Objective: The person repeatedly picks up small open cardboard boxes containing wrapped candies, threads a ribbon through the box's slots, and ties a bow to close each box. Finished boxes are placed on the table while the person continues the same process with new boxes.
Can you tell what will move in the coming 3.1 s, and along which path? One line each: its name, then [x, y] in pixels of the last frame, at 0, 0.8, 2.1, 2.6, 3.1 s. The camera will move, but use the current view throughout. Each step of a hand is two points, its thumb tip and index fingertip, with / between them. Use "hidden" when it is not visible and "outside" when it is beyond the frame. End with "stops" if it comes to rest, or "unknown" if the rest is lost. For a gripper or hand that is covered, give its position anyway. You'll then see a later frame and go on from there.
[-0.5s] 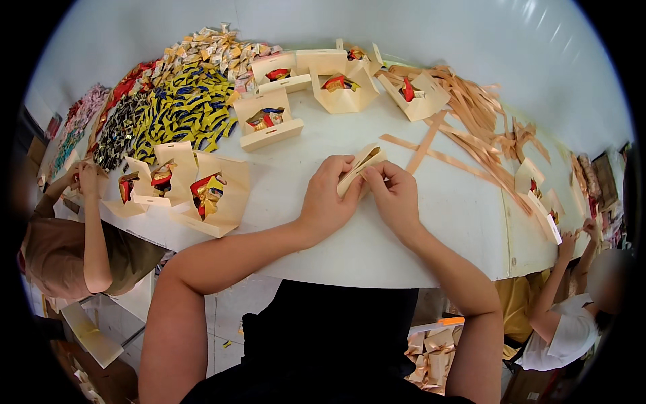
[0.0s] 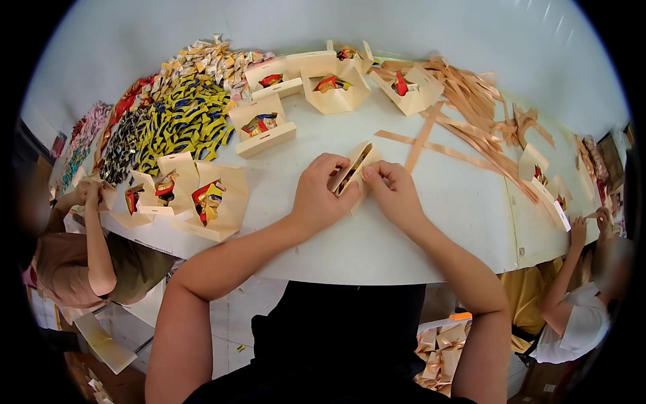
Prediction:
cream cardboard candy box: [356, 174] [360, 183] [380, 229] [389, 226] [389, 241]
peach satin ribbon: [414, 155] [416, 160] [366, 214] [366, 202] [402, 191]
left hand: [353, 184]/[347, 168] [352, 180]/[352, 172] [296, 180]/[304, 179] [375, 219]/[366, 233] [402, 194]/[407, 201]
right hand: [365, 170]/[365, 179] [368, 172]/[364, 180] [381, 223]/[404, 235] [390, 217]/[402, 230] [398, 229]/[411, 237]

